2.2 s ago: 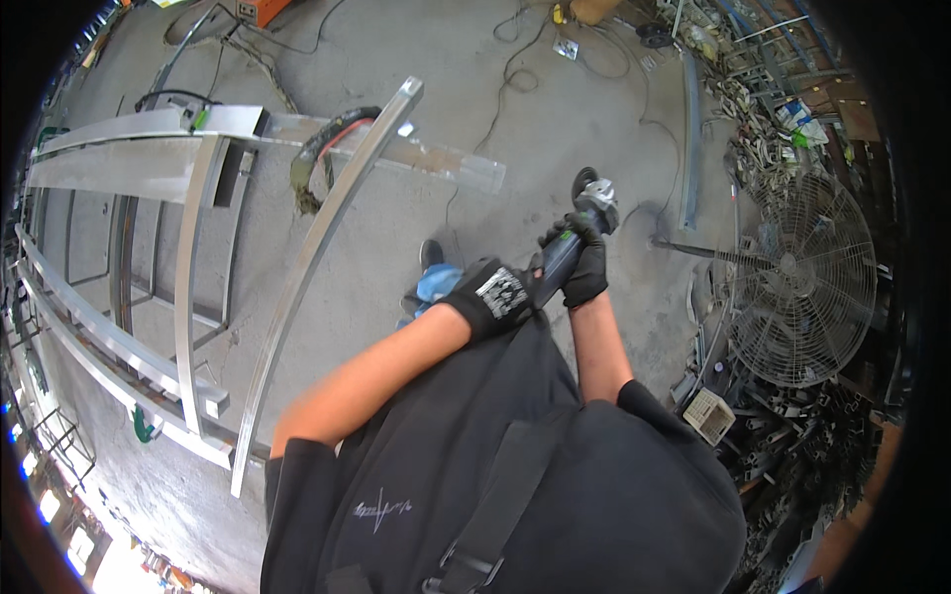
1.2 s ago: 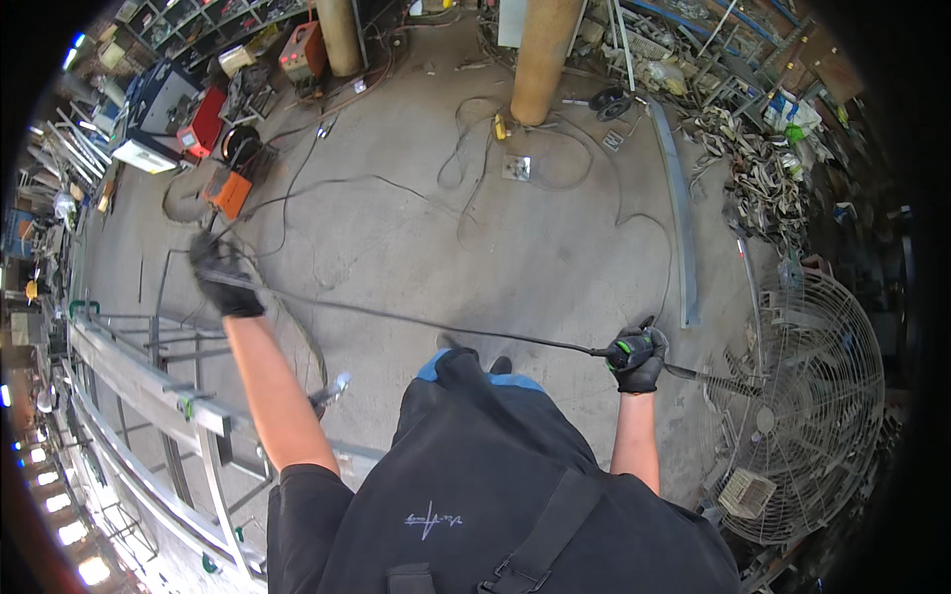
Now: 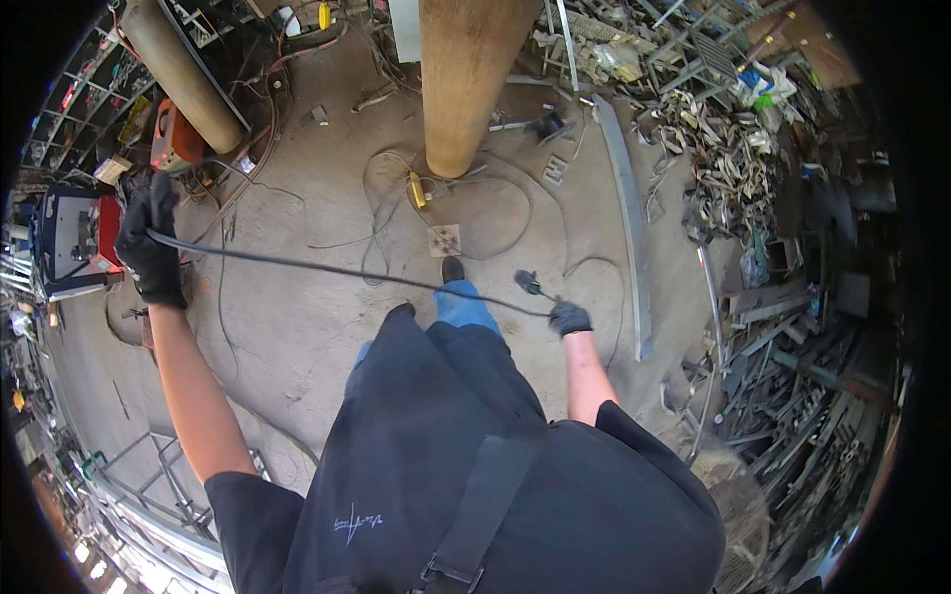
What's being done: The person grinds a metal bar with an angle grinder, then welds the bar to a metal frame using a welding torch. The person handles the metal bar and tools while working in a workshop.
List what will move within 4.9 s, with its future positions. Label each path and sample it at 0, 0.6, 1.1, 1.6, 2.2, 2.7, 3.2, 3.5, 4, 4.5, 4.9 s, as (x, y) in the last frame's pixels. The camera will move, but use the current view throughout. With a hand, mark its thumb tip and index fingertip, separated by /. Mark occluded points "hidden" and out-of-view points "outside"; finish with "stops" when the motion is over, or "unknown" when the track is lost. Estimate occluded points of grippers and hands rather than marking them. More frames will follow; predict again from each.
angle grinder with black cord: (529, 284) (491, 215) (499, 229) (498, 242) hidden hidden hidden hidden hidden hidden hidden
long silver square metal bar: outside outside outside outside outside outside outside outside (343, 582) (341, 573) (356, 571)
left hand: (159, 193)/(157, 181) (242, 215)/(237, 208) (260, 275)/(250, 278) (312, 247)/(314, 245) (355, 576)/(344, 570) outside outside outside outside outside outside
right hand: (551, 309)/(552, 306) (537, 225)/(531, 225) (535, 217)/(533, 218) (554, 228)/(553, 223) (514, 191)/(506, 184) outside outside outside (360, 571)/(335, 571) (346, 555)/(330, 550) (359, 576)/(347, 572)

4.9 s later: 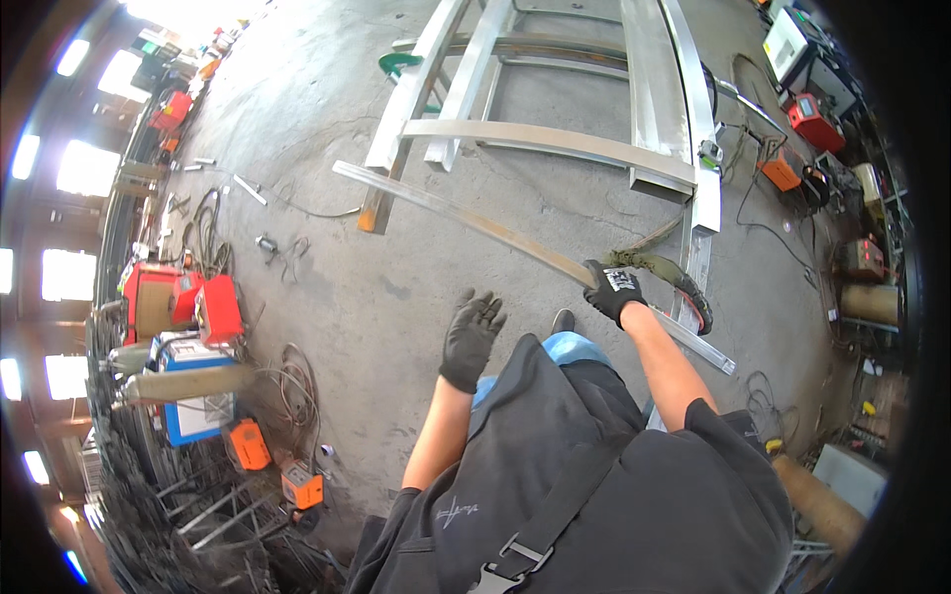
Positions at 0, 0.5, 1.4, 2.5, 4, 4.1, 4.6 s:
long silver square metal bar: (528, 248) (534, 274) (376, 36) (542, 223) (598, 227) (600, 224) (603, 211)
left hand: (467, 304)/(474, 289) (479, 231)/(492, 236) (434, 111)/(438, 81) (550, 237)/(568, 219) (483, 240)/(492, 216) (484, 236)/(492, 212) (489, 221)/(501, 193)
right hand: (589, 292)/(590, 269) (576, 305)/(576, 278) (479, 166)/(514, 126) (645, 241)/(638, 234) (675, 259)/(663, 250) (679, 262)/(667, 252) (708, 236)/(729, 232)

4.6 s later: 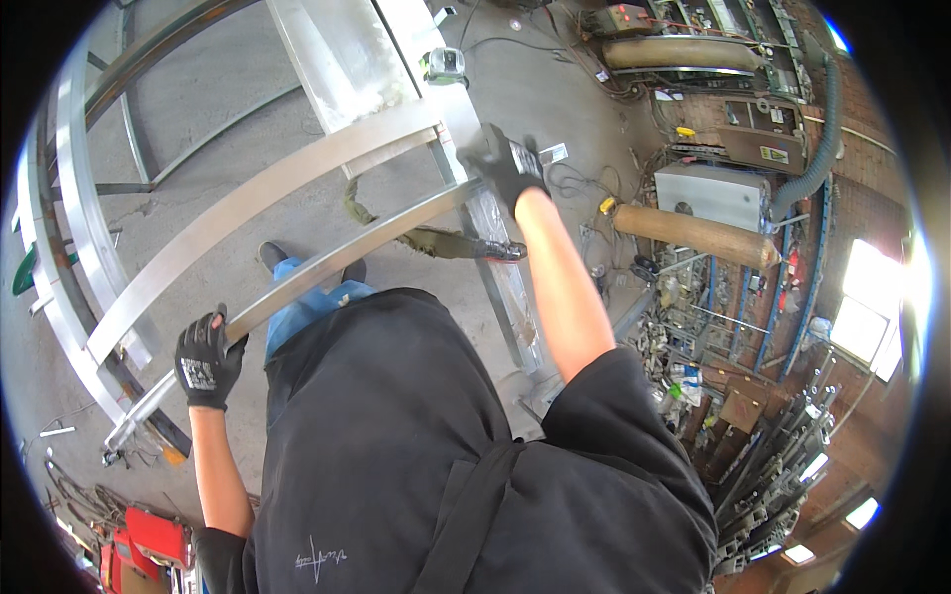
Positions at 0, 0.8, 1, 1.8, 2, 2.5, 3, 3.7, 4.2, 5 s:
long silver square metal bar: (339, 258) (328, 275) (325, 267) (365, 253) stops
red-handled welding torch: hidden hidden hidden hidden hidden hidden hidden outside outside (662, 147)
black welding gun with olive-wrapped hose: (483, 248) (483, 248) (483, 248) (483, 248) (483, 248) (483, 248) (483, 248) (483, 248) (483, 248) (494, 274)
left hand: (237, 339)/(220, 304) (281, 281)/(254, 243) (276, 277)/(246, 236) (417, 380)/(416, 381) (445, 355)/(444, 355) (480, 324)/(480, 327) (497, 303)/(498, 303) (558, 226)/(557, 223) (537, 312)/(534, 319) (430, 279)/(399, 306)
right hand: (466, 155)/(487, 126) (540, 307)/(555, 291) (513, 368)/(517, 356) (566, 354)/(562, 350) (590, 291)/(585, 293) (626, 210)/(615, 205) (536, 41)/(534, 17) outside outside (683, 153)/(659, 175)

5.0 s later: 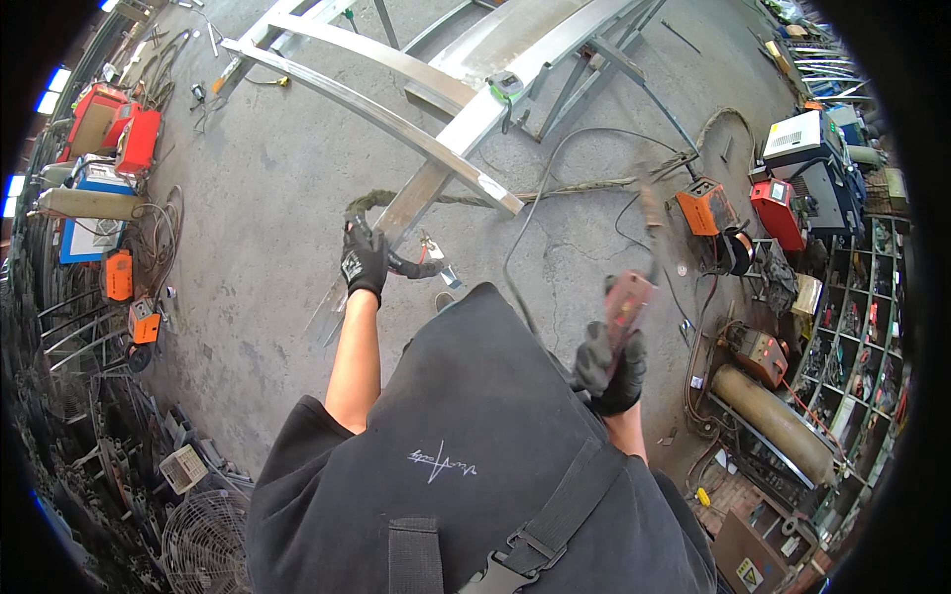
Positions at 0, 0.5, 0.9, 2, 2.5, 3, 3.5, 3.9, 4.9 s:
long silver square metal bar: (374, 114) (374, 114) (376, 106) (384, 105) (389, 104) (394, 91) stops
red-handled welding torch: (627, 304) (500, 279) (477, 257) (475, 253) (476, 254) (473, 238) (478, 236) (475, 233) (271, 146)
left hand: (381, 229)/(352, 218) (373, 186)/(362, 152) (373, 145)/(391, 115) (388, 124)/(397, 115) (380, 133)/(395, 110) (291, 323)/(293, 323) (315, 365)/(318, 365) (275, 342)/(278, 335) (233, 229)/(237, 213)
right hand: (645, 332)/(599, 340) (505, 292)/(504, 269) (475, 269)/(485, 267) (467, 261)/(484, 261) (468, 257)/(480, 265) (466, 247)/(478, 252) (469, 233)/(477, 240) (469, 246)/(480, 246) (261, 160)/(276, 153)

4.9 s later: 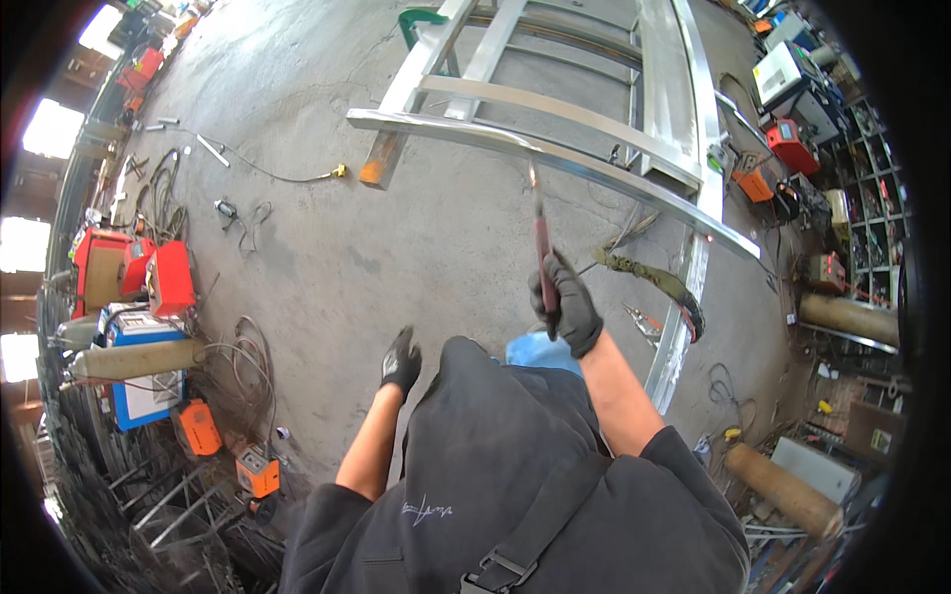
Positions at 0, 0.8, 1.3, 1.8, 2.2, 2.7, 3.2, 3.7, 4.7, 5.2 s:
long silver square metal bar: (572, 160) (525, 176) (530, 168) (551, 181) (547, 177) (542, 174) (531, 174) (533, 174) (488, 164) (466, 146)
red-handled welding torch: (542, 241) (453, 140) (439, 172) (434, 178) (432, 182) (428, 183) (424, 182) (417, 171) (494, 64) (462, 118)
left hand: (417, 347)/(410, 328) (537, 166)/(534, 140) (502, 147)/(525, 133) (549, 180)/(557, 158) (551, 178)/(565, 164) (546, 181)/(558, 162) (546, 185)/(556, 154) (544, 184)/(554, 155) (523, 146)/(519, 145) (505, 143)/(496, 118)
right hand: (552, 259)/(538, 248) (472, 141)/(466, 148) (440, 182)/(460, 161) (436, 191)/(458, 167) (440, 198)/(459, 175) (433, 196)/(451, 175) (427, 194)/(451, 174) (419, 179)/(435, 178) (498, 69)/(492, 54) (467, 113)/(451, 117)

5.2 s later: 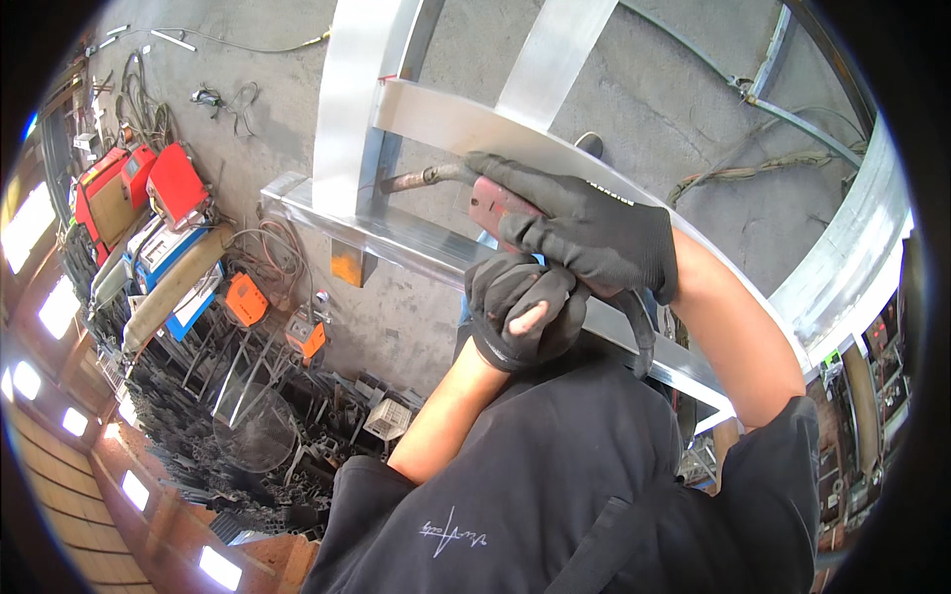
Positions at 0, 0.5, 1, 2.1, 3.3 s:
red-handled welding torch: (501, 208) (483, 215) (481, 218) (540, 289) (466, 213)
left hand: (568, 291)/(562, 285) (378, 166)/(321, 114) (372, 160)/(329, 117) (560, 341)/(536, 295) (331, 251)/(320, 249)
right hand: (508, 223)/(480, 165) (508, 244)/(470, 181) (509, 244)/(465, 182) (554, 332)/(546, 246) (467, 230)/(483, 174)

